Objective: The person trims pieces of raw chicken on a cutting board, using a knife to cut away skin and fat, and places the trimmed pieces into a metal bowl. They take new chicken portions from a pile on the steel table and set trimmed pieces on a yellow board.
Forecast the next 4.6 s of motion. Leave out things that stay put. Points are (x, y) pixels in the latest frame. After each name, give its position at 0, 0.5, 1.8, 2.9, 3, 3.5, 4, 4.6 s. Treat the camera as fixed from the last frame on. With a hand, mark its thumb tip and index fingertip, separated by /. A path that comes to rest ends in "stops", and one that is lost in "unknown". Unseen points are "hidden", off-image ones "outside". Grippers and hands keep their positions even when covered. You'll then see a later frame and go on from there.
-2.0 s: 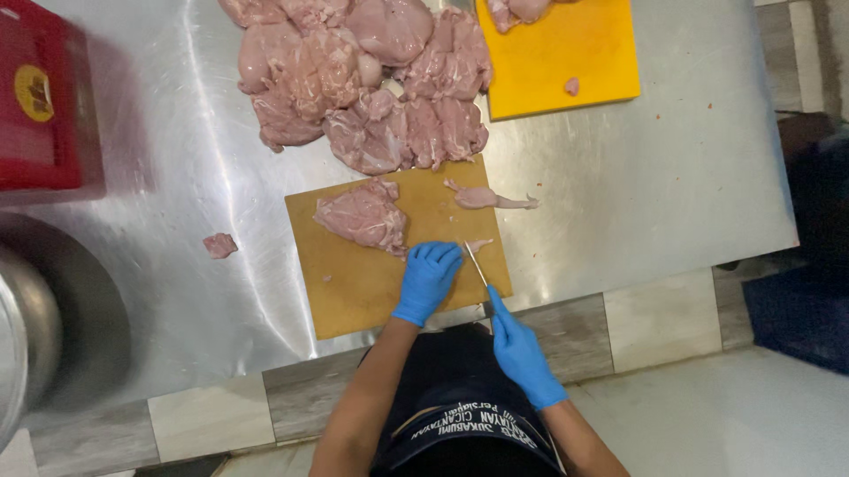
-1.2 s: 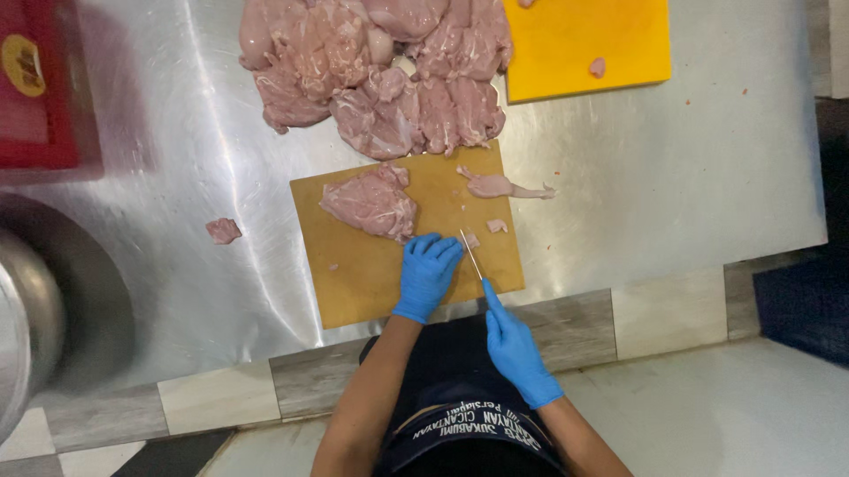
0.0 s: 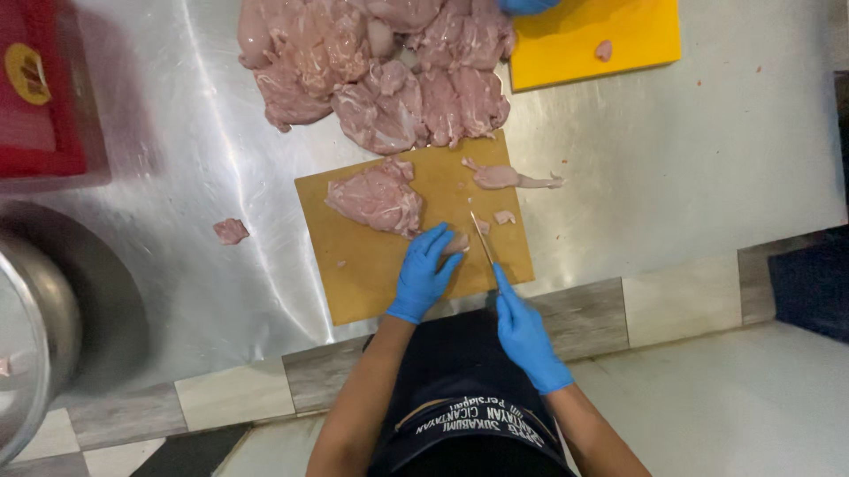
red-handled knife: (495, 265) (470, 276) (456, 286) (454, 280) (453, 278) (450, 277) (441, 284) (441, 278)
left hand: (458, 257)/(451, 238) (453, 256)/(451, 244) (437, 260)/(432, 247) (439, 262)/(439, 251) (438, 263)/(439, 252) (436, 262)/(435, 253) stops
right hand: (496, 300)/(494, 265) (478, 315)/(477, 279) (460, 325)/(461, 289) (458, 321)/(459, 286) (456, 315)/(457, 282) (457, 319)/(458, 284) (448, 322)/(449, 286) (448, 312)/(448, 279)

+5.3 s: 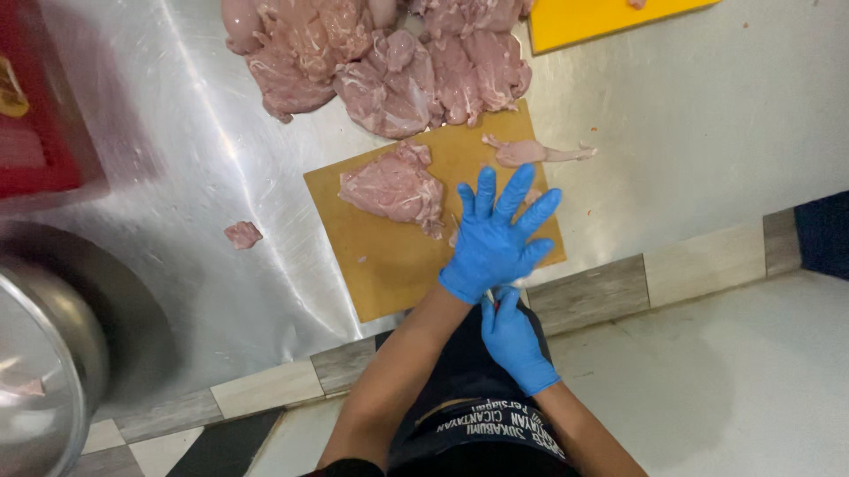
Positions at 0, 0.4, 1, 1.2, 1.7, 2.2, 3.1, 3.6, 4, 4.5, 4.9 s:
red-handled knife: (494, 294) (482, 279) (497, 276) (505, 277) (592, 286) (610, 218) (604, 225) (572, 218) (618, 222) (638, 251) (589, 267)
long thin chicken strip: (528, 152) (528, 152) (528, 152) (528, 152) (528, 152) (528, 152) (528, 152) (528, 152) (541, 147) (544, 152) (461, 239)
handful of diced chicken: (494, 218) (494, 218) (494, 218) (494, 218) (494, 218) (523, 198) (390, 262) (272, 264) hidden hidden hidden
left hand: (543, 231)/(543, 189) (461, 216)/(450, 183) (471, 246)/(467, 236) (470, 242)/(466, 234) (462, 246)/(456, 234) (528, 223)/(516, 186) (350, 245)/(366, 237) (247, 261)/(256, 247) (520, 163)/(529, 138) (544, 149)/(535, 148) (443, 274)/(444, 240)
right hand: (484, 300)/(505, 285) (486, 296)/(500, 290) (504, 293)/(518, 285) (512, 291)/(523, 281) (589, 288)/(600, 275) (605, 233)/(622, 211) (476, 235)/(471, 216) (557, 216)/(560, 189) (621, 246)/(636, 224) (618, 275)/(616, 257) (579, 280)/(577, 267)

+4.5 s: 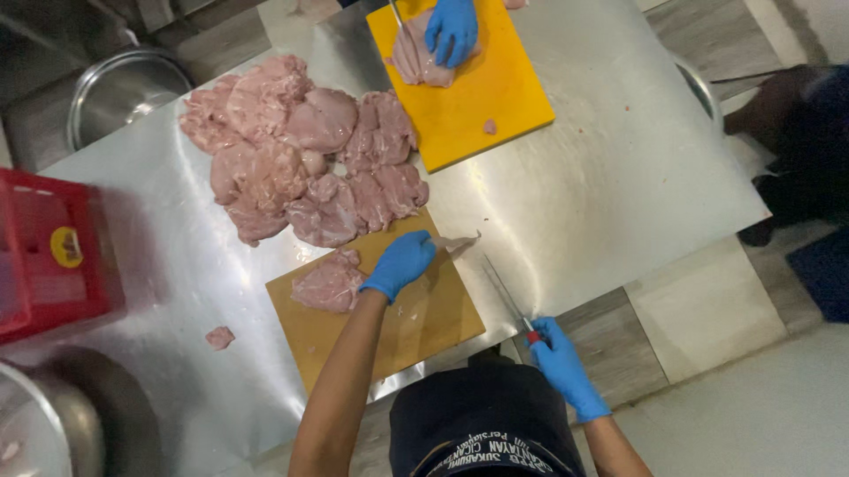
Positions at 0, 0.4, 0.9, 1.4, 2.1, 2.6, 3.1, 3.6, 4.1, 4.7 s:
red-handled knife: (519, 315) (485, 334) (416, 340) (420, 329) (430, 318) (408, 343) (415, 345) (399, 353) (404, 353) (391, 360)
long thin chicken strip: (444, 245) (391, 323) (414, 311) (414, 311) (405, 320) (408, 313) (413, 314) (402, 317) (404, 320) (395, 323)
thin chicken sliver: hidden hidden hidden (417, 295) (418, 281) (405, 280) stops
left hand: (433, 244)/(431, 244) (370, 354)/(368, 325) (410, 318)/(402, 308) (408, 314)/(403, 304) (407, 327)/(385, 310) (400, 321)/(394, 313) (400, 322)/(396, 312) (392, 333)/(384, 324) (394, 333)/(389, 323) (387, 343)/(380, 332)
right hand: (531, 341)/(527, 325) (500, 350)/(499, 338) (458, 369)/(441, 335) (460, 360)/(444, 327) (465, 354)/(451, 321) (446, 376)/(431, 342) (453, 372)/(435, 338) (439, 386)/(424, 352) (441, 382)/(425, 351) (433, 391)/(416, 358)

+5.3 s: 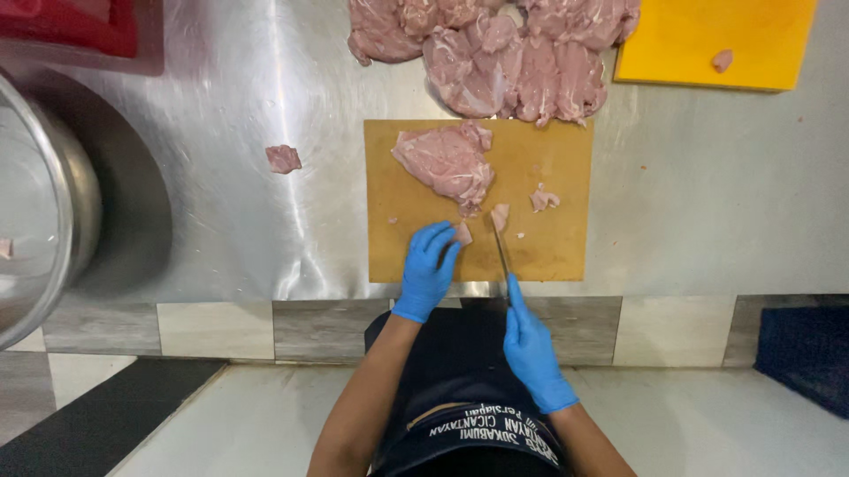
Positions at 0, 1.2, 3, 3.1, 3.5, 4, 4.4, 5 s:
red-handled knife: (508, 272) (553, 305) hidden (538, 250) (543, 283) (541, 291) (576, 289) (580, 253)
handful of diced chicken: (517, 209) (498, 211) outside stops
small chicken chunk: hidden hidden (221, 182) (221, 182) (253, 195) hidden hidden hidden
thin chicken sliver: (548, 200) (548, 200) (548, 200) (548, 200) (548, 200) (548, 200) (560, 162) hidden
left hand: (458, 245)/(453, 234) (509, 243)/(483, 203) outside outside (259, 194)/(256, 199) (365, 181)/(360, 163) (561, 173)/(561, 173) (149, 218)/(109, 198)
right hand: (506, 313)/(509, 277) (564, 345)/(564, 310) unknown

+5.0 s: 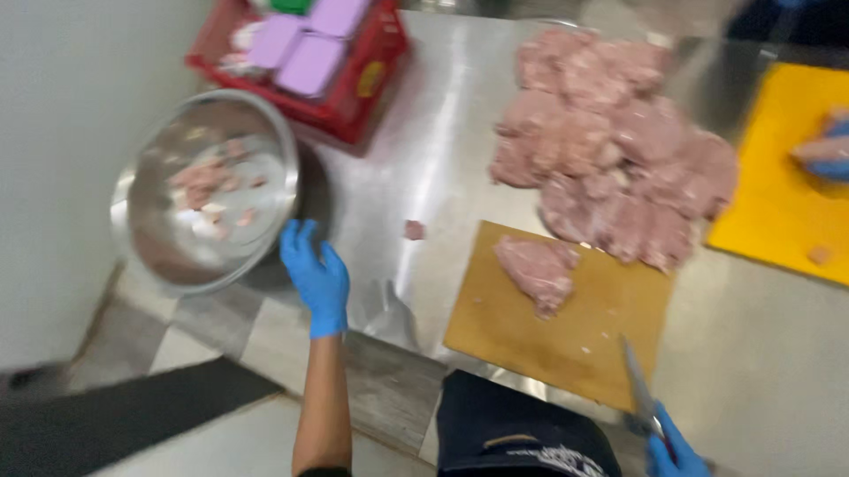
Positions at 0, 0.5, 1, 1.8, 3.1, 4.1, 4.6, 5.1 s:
red-handled knife: (645, 404) (615, 437) (610, 417) (579, 366) (703, 384) (562, 351) (540, 305) (513, 368)
large raw chicken fillet: (537, 270) (543, 275) (574, 293) (576, 305) (589, 304) (569, 310) (579, 307) (579, 307)
tapered chicken slice: hidden hidden hidden hidden hidden (507, 301) (521, 309) (444, 286)
left hand: (325, 246)/(312, 227) (522, 271)/(538, 267) (555, 288)/(553, 274) (552, 327)/(558, 313) (565, 329)/(568, 299) (519, 305)/(513, 304) (521, 309)/(517, 301) (445, 285)/(448, 281)
right hand: (643, 416)/(654, 384) outside/(631, 448) (597, 444)/(618, 427) (572, 389)/(584, 367) (705, 412)/(715, 392) (564, 379)/(568, 345) (547, 332)/(546, 304) (516, 390)/(519, 357)

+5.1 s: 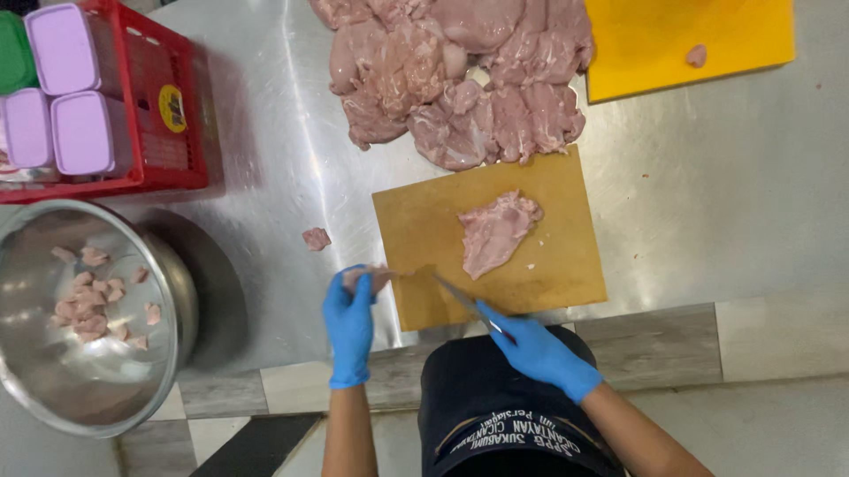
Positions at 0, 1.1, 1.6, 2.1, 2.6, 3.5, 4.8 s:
red-handled knife: (478, 311) (618, 291) (633, 310) (619, 290) (592, 261) (587, 264) (560, 281)
large raw chicken fillet: (497, 231) (453, 230) (421, 230) stops
tapered chicken slice: (367, 278) (562, 257) (574, 266) (545, 237) (561, 232) (548, 238) (535, 247)
left hand: (367, 277)/(368, 270) (458, 222)/(435, 205) (561, 268)/(563, 257) (519, 277)/(533, 264) (565, 244)/(555, 225) (547, 258)/(530, 235) (530, 263)/(525, 251)
right hand: (490, 329)/(478, 297) (618, 326)/(629, 288) (626, 342)/(641, 308) (614, 328)/(628, 289) (603, 297)/(597, 258) (604, 304)/(595, 264) (574, 321)/(565, 281)

